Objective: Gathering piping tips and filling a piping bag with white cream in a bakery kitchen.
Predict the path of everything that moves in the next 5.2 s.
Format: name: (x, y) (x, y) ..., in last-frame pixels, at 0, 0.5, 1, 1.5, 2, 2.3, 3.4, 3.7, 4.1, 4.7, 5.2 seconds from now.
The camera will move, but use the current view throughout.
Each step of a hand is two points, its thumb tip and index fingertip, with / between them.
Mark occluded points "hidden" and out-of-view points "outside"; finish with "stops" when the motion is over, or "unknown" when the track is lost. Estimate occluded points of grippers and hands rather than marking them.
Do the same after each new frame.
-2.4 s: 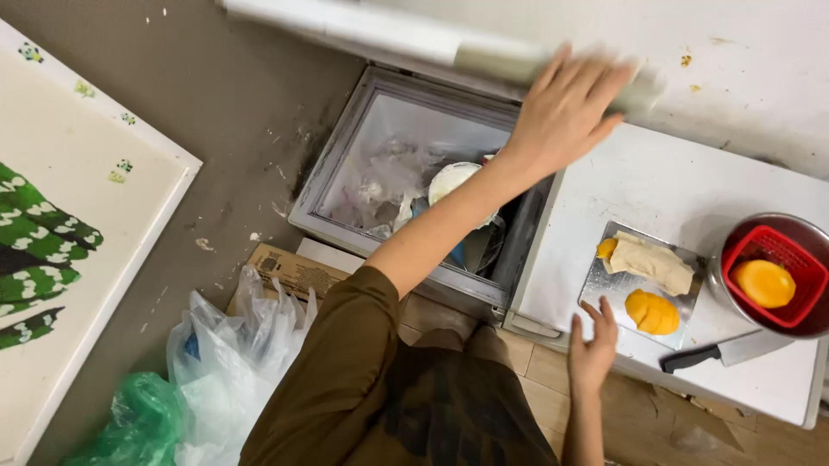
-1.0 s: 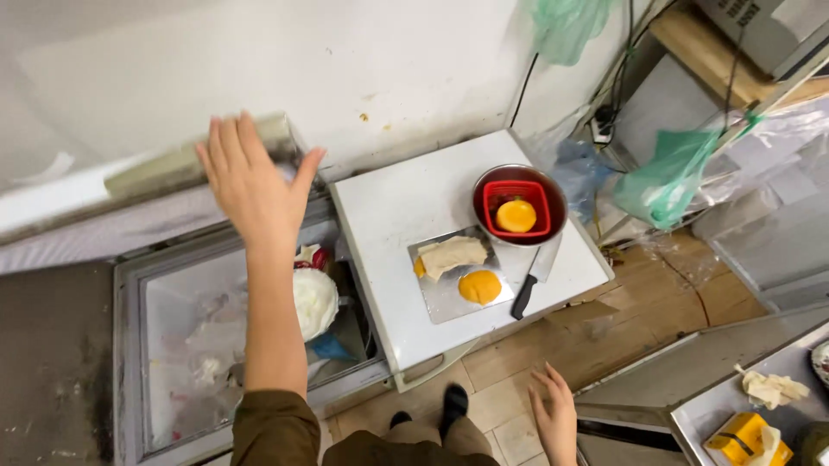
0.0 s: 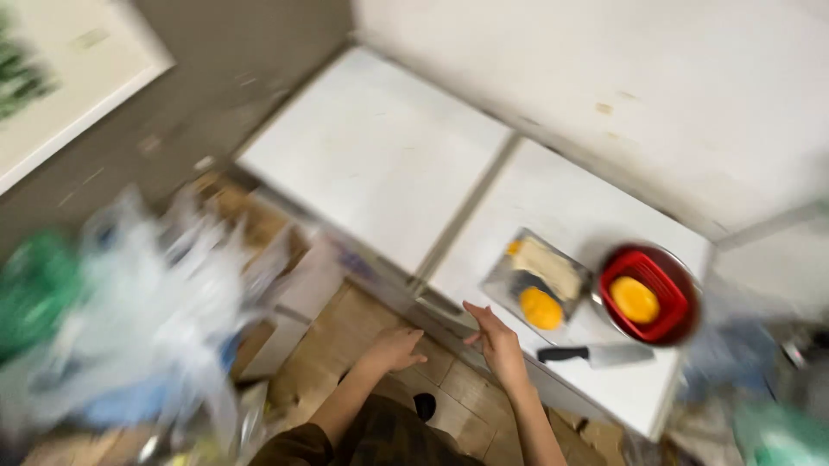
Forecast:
left hand: (424, 356)/(420, 327) (289, 456)/(282, 431) outside outside outside outside/(315, 454) (376, 184)/(383, 182) (371, 159)/(378, 159) (422, 181)/(430, 180) (557, 320)/(573, 309) outside
right hand: (482, 329)/(465, 309) (413, 412)/(401, 393) (422, 387)/(407, 376) (464, 375)/(447, 366) (416, 429)/(405, 406) (453, 381)/(444, 355) unknown

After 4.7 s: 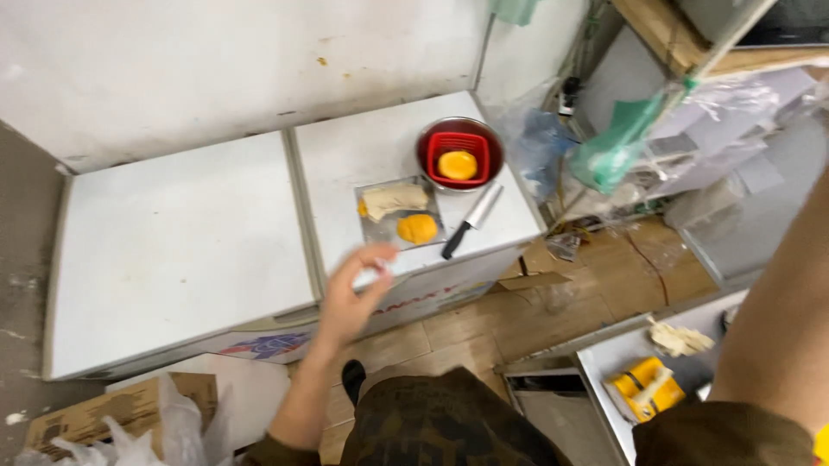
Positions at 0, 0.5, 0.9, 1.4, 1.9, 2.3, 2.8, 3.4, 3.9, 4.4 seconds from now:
plain white cake on square board: hidden (605, 297) (555, 318) (537, 344) (573, 356) (575, 356) (587, 368) (573, 353) (538, 362) (535, 365)
left hand: (390, 274)/(393, 259) (536, 167)/(580, 174) (480, 226)/(540, 237) (503, 285)/(527, 290) (532, 332)/(557, 316) (540, 341)/(558, 320) (549, 346)/(571, 326) (536, 338)/(555, 313) (499, 351)/(522, 325) (493, 356)/(514, 326)
right hand: outside (752, 425)/(718, 367) (657, 438)/(641, 394) outside outside outside outside outside outside outside

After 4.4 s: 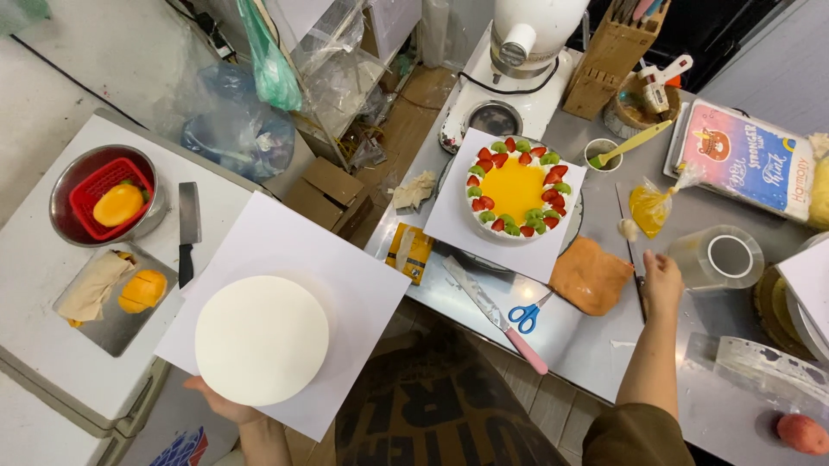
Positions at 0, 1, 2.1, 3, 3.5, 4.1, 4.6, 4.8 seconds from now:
plain white cake on square board: (263, 339) (273, 321) (271, 328) (272, 330) (276, 325) (295, 306) (314, 296) (312, 298)
fruit-topped cake on board and stand: (518, 189) (518, 189) (518, 189) (519, 191) (535, 199) (610, 210) (676, 196) (688, 188)
small crumpled beige wad: (628, 229) (606, 228) (606, 228) (606, 228) (606, 228) hidden hidden hidden
orange cloth: (591, 276) (675, 312) (683, 316) stops
left hand: (189, 382)/(219, 329) (199, 353)/(231, 302) (197, 371)/(224, 321) (198, 371)/(223, 321) (202, 365)/(224, 316) (219, 336)/(250, 290) (240, 318)/(264, 277) (240, 322)/(262, 279)
right hand: (645, 251)/(658, 254) (724, 310)/(740, 312) (529, 271)/(510, 268) (520, 264)/(512, 251) (534, 270)/(526, 256) (592, 279)/(585, 262) (646, 264)/(645, 244) (656, 255)/(655, 236)

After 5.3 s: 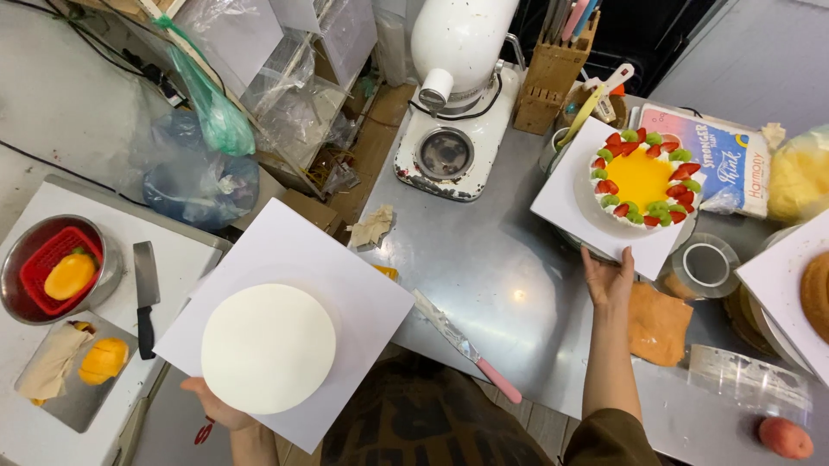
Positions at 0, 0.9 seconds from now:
plain white cake on square board: (269, 348) (261, 331)
left hand: (187, 385)/(217, 335) (177, 353)/(220, 306)
right hand: (630, 247)/(614, 233) (736, 316)/(729, 304)

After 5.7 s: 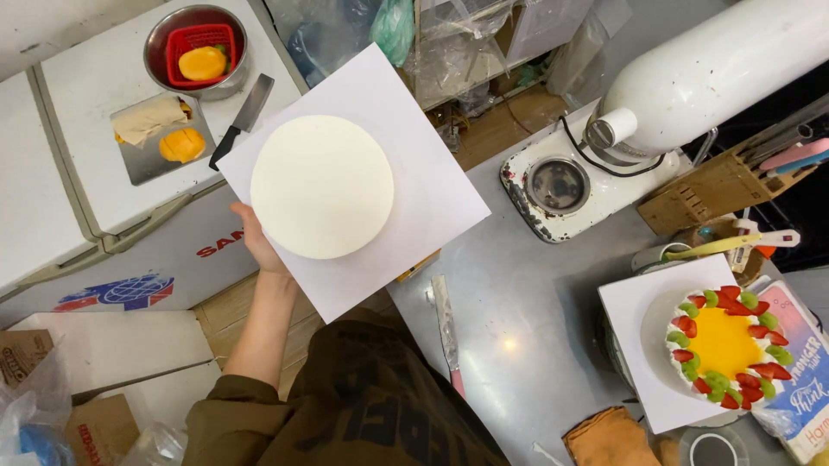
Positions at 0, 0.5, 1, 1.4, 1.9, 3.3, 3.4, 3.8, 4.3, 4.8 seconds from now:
plain white cake on square board: (323, 188) (324, 169) (283, 165) (239, 205) (427, 247) (500, 265) (501, 265) (479, 287) (484, 298) (480, 293)
pink-handled icing spatula: (448, 339) (448, 339) (448, 339) (448, 339) (448, 339) (514, 432) (532, 423) (540, 384) stops
round metal cake turntable: hidden hidden hidden (447, 227) (503, 244) (488, 274) stops
left hand: (236, 205)/(278, 170) (251, 184)/(291, 152) (197, 164)/(244, 139) (150, 193)/(203, 169) (365, 176)/(404, 185) (436, 265)/(435, 248) (437, 263)/(438, 244) (417, 284)/(418, 261) (422, 280)/(411, 268) (390, 268)/(389, 239)

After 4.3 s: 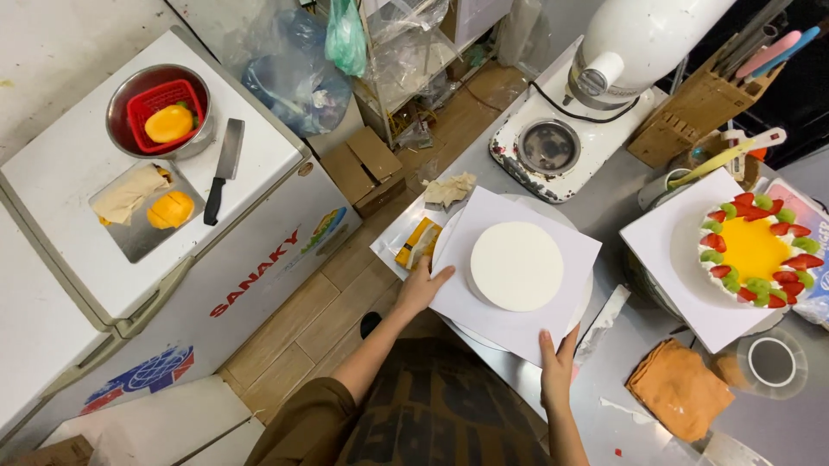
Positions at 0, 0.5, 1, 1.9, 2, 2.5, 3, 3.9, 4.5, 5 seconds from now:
plain white cake on square board: (516, 268) (509, 265) (515, 253) (526, 236) (525, 234) (524, 226) stops
pink-handled icing spatula: (596, 334) (596, 334) (596, 334) (596, 334) (596, 334) (596, 334) (596, 334) (595, 328) (555, 339) hidden
round metal cake turntable: (513, 274) (513, 274) (509, 273) (516, 256) (516, 256) (516, 256) (516, 256) (516, 256) (516, 256) hidden
small yellow box: (418, 243) (418, 243) (418, 243) (418, 243) (418, 243) (420, 258) (556, 406) (666, 340) (666, 340) hidden
left hand: (450, 267)/(433, 259) (415, 265)/(406, 237) (419, 274)/(420, 252) (426, 252)/(430, 230) (422, 252)/(425, 227) (421, 288)/(422, 246) (475, 349)/(490, 323) (428, 288)/(427, 267) (438, 256)/(439, 233) (256, 287)/(249, 275)
right hand: (543, 332)/(573, 311) (542, 341)/(560, 333) (517, 354)/(541, 354) (516, 326)/(534, 326) (515, 325)/(534, 325) (528, 343)/(516, 334) (582, 404)/(580, 388) (558, 363)/(590, 348) (526, 348)/(530, 341) (379, 319)/(391, 323)

